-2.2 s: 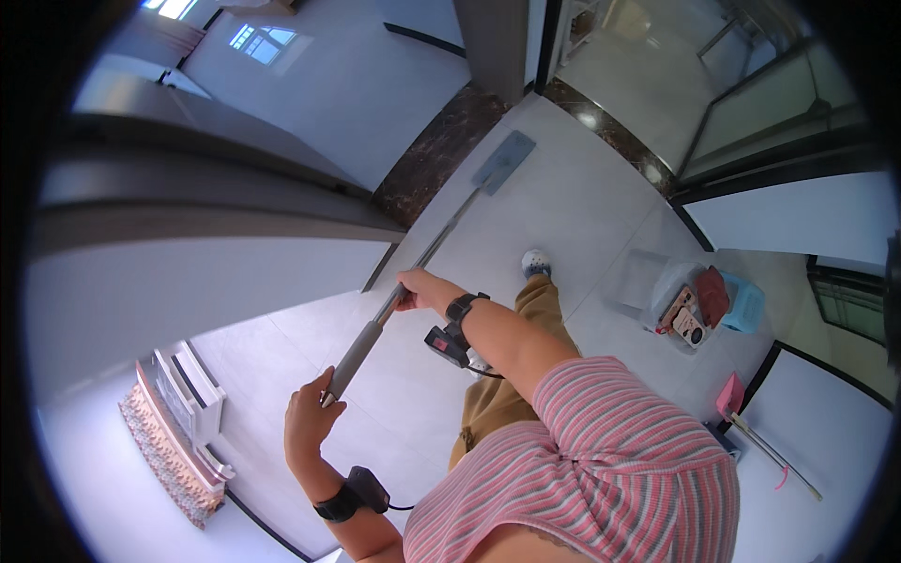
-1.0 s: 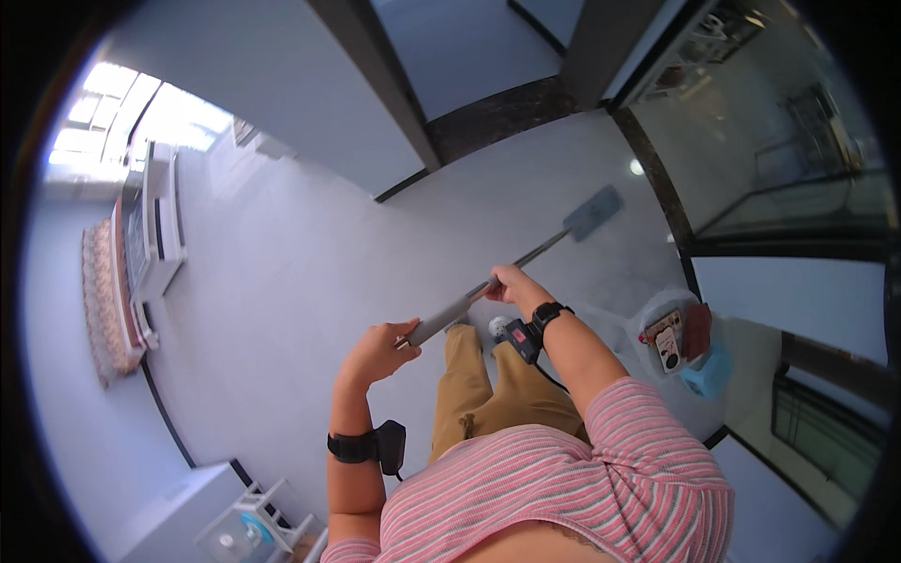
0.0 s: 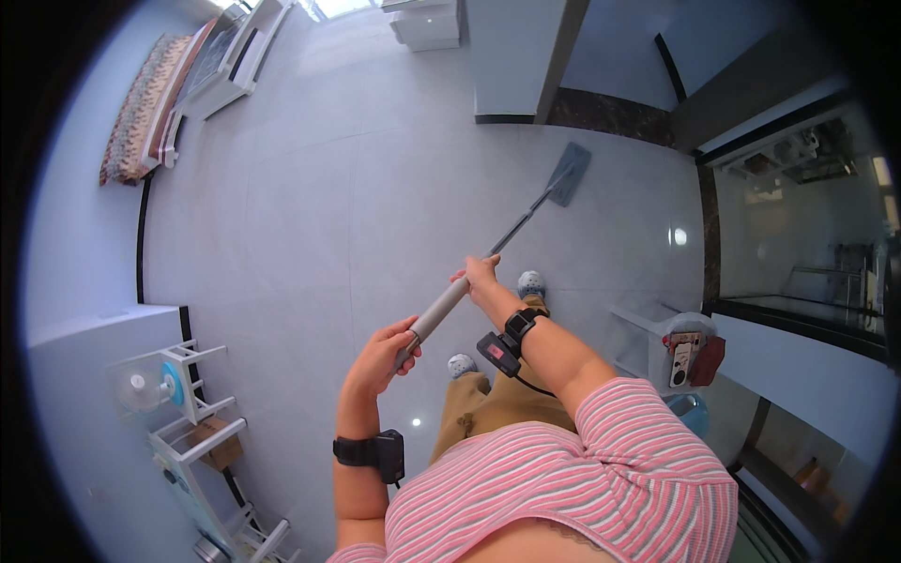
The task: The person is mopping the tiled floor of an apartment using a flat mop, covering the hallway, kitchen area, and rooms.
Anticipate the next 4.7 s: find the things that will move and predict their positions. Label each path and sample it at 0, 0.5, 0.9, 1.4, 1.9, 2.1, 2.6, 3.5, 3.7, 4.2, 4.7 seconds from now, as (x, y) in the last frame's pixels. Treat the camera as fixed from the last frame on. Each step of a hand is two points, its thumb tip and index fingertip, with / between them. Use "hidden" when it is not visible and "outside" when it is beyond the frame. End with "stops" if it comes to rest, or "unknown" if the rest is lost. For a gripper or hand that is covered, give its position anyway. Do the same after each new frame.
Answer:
gray flat mop: (500, 246) (414, 321) (494, 342) (552, 368) (450, 383) (452, 387) (493, 365) (397, 399) (427, 383) (574, 312) (642, 304)
left hand: (408, 332)/(416, 316) (383, 437)/(378, 396) (459, 455)/(456, 408) (488, 458)/(496, 428) (387, 498)/(374, 478) (386, 504)/(373, 482) (421, 464)/(412, 444) (314, 488)/(308, 471) (339, 469)/(332, 449) (516, 393)/(507, 369) (596, 373)/(596, 349)
right hand: (465, 253)/(483, 255) (399, 326)/(412, 317) (473, 337)/(479, 333) (520, 358)/(522, 356) (408, 401)/(409, 401) (409, 408)/(410, 409) (453, 373)/(453, 378) (351, 420)/(350, 420) (379, 395)/(377, 398) (536, 308)/(535, 312) (615, 300)/(612, 301)

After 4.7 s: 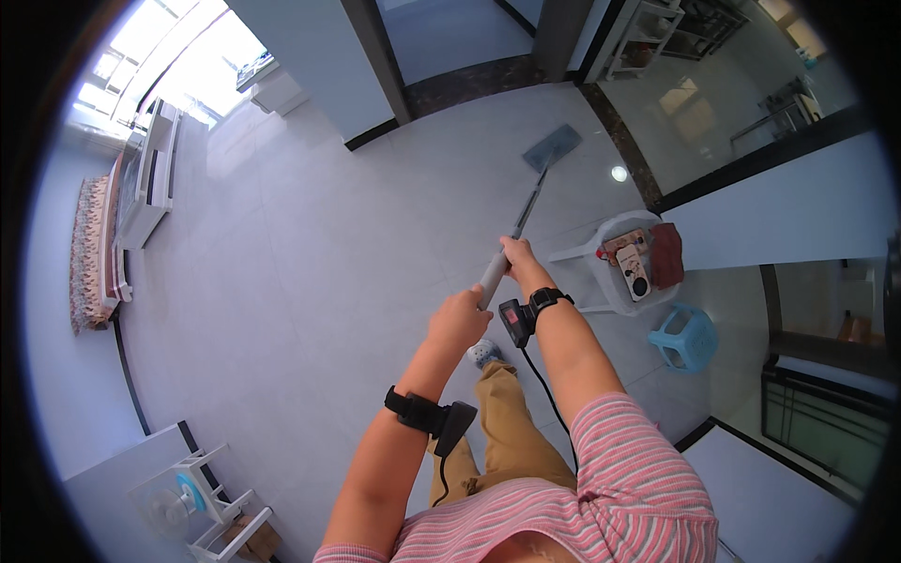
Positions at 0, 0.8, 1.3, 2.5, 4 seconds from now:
gray flat mop: (522, 221) (389, 367) (354, 417) (448, 345) (430, 385)
left hand: (488, 313)/(479, 289) (308, 462)/(302, 434) (284, 499)/(282, 476) (358, 443)/(356, 415) (352, 476)/(349, 453)
right hand: (501, 235)/(503, 239) (356, 376)/(352, 383) (324, 420)/(325, 428) (385, 367)/(413, 361) (389, 391)/(389, 396)

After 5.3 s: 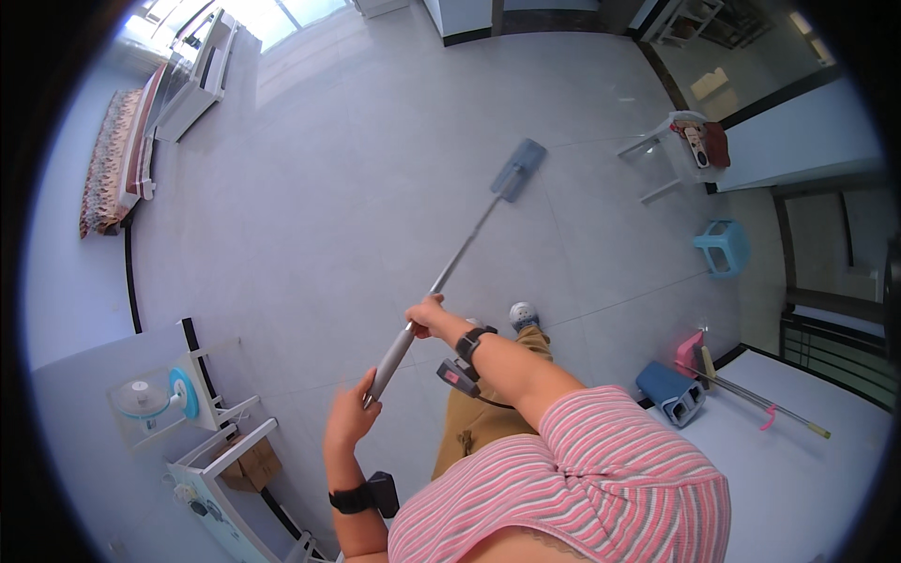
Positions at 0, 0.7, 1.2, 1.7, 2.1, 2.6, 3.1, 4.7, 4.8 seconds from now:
gray flat mop: (450, 267) (484, 294) (518, 319) (392, 362) (310, 403) (325, 403) (391, 382) (290, 468) (290, 464)
left hand: (377, 406)/(375, 369) (432, 427)/(426, 386) (465, 398)/(473, 386) (366, 465)/(372, 448) (338, 496)/(336, 480) (358, 492)/(350, 471) (402, 465)/(400, 446) (338, 520)/(334, 509) (338, 522)/(335, 511)
right hand: (406, 314)/(428, 302) (453, 332)/(475, 315) (495, 323)/(508, 321) (383, 389)/(397, 374) (327, 436)/(333, 416) (346, 424)/(354, 403) (400, 389)/(403, 386) (327, 482)/(326, 469) (328, 479)/(327, 467)

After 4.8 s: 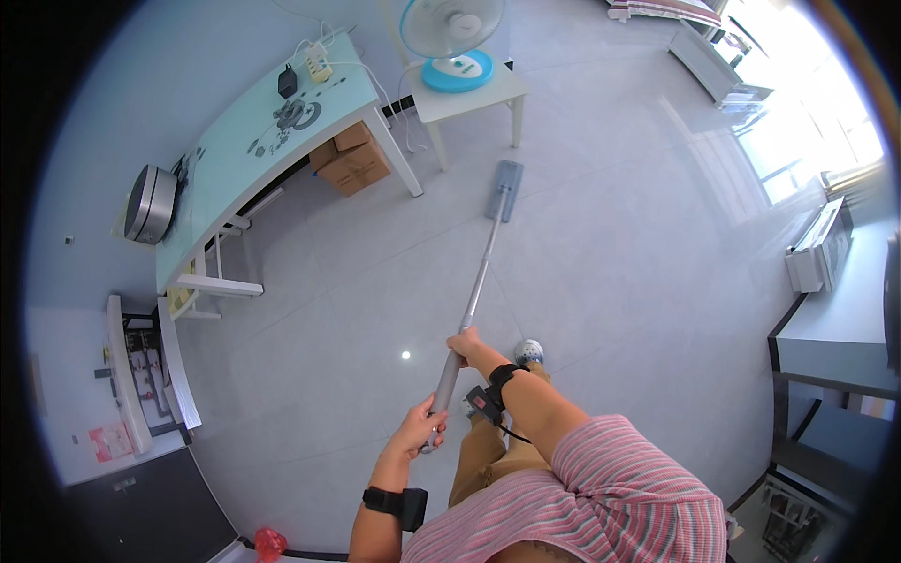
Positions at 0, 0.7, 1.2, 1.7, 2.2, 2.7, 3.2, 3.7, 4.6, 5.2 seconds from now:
gray flat mop: (474, 294) (548, 341) (562, 229) (607, 162) (594, 102) (608, 83) (649, 93) (612, 87) (619, 80) (622, 90)
left hand: (446, 412)/(447, 392) (477, 400)/(478, 404) (542, 297)/(542, 297) (612, 193)/(617, 211) (545, 109)/(548, 118) (557, 95)/(558, 104) (594, 94)/(593, 102) (572, 100)/(570, 109) (558, 103)/(558, 112) unknown
right hand: (449, 342)/(460, 334) (507, 343)/(511, 342) (525, 248)/(535, 255) (603, 189)/(600, 194) (599, 124)/(598, 129) (625, 107)/(622, 107) (689, 115)/(682, 120) (642, 112)/(630, 110) (647, 104)/(640, 104) (652, 120)/(649, 119)

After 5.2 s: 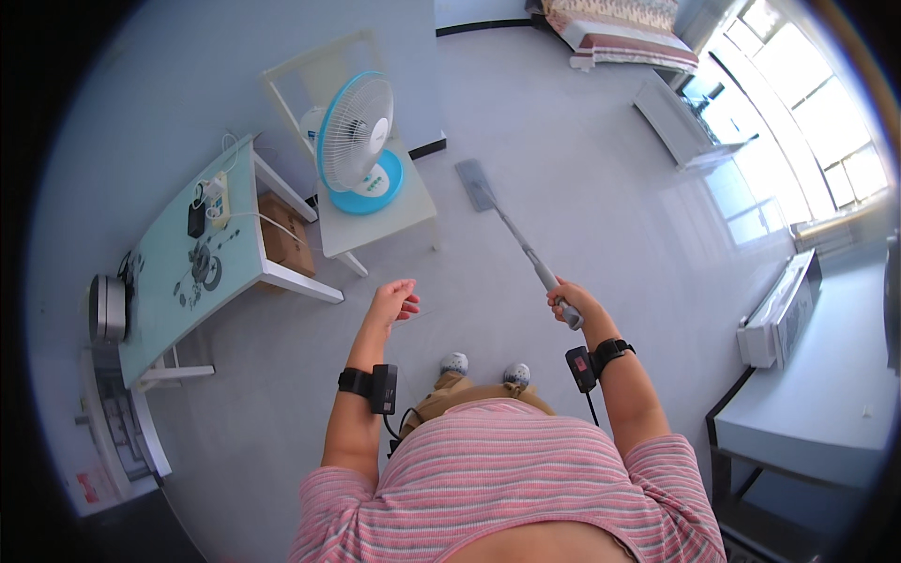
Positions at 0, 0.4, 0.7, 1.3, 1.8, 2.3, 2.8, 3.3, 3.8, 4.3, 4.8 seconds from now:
gray flat mop: (524, 243) (510, 282) (500, 310) (511, 438) (494, 524) (431, 499) (416, 527) outside outside outside (237, 558)
right hand: (551, 292)/(555, 274) (538, 345)/(541, 323) (521, 378)/(526, 353) (494, 500)/(511, 483) (458, 554)/(461, 551) (387, 521)/(414, 517) (372, 551)/(395, 545) outside outside outside (222, 534)/(223, 532)

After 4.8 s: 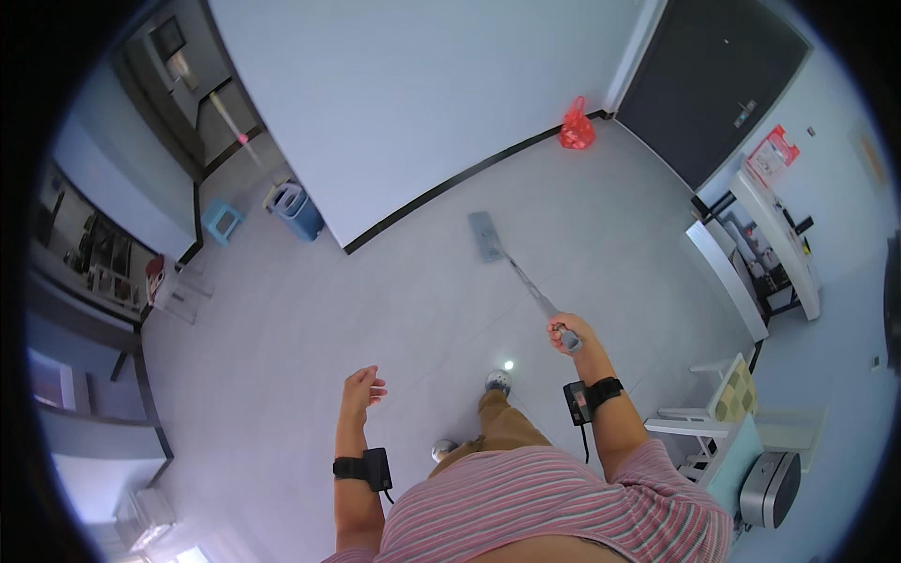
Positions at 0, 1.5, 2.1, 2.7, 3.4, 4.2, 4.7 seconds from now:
gray flat mop: (525, 280) (608, 143) (633, 123) (646, 114) (642, 99) (634, 102) (655, 113)
left hand: (374, 366)/(379, 366) (525, 137)/(525, 144) (578, 116)/(576, 123) (615, 102)/(614, 108) (633, 86)/(631, 95) (630, 99)/(623, 95) (635, 97)/(634, 97)
right hand: (552, 318)/(551, 322) (605, 156)/(605, 159) (630, 133)/(629, 134) (642, 121)/(642, 123) (631, 98)/(631, 100) (616, 104)/(614, 109) (632, 110)/(630, 113)

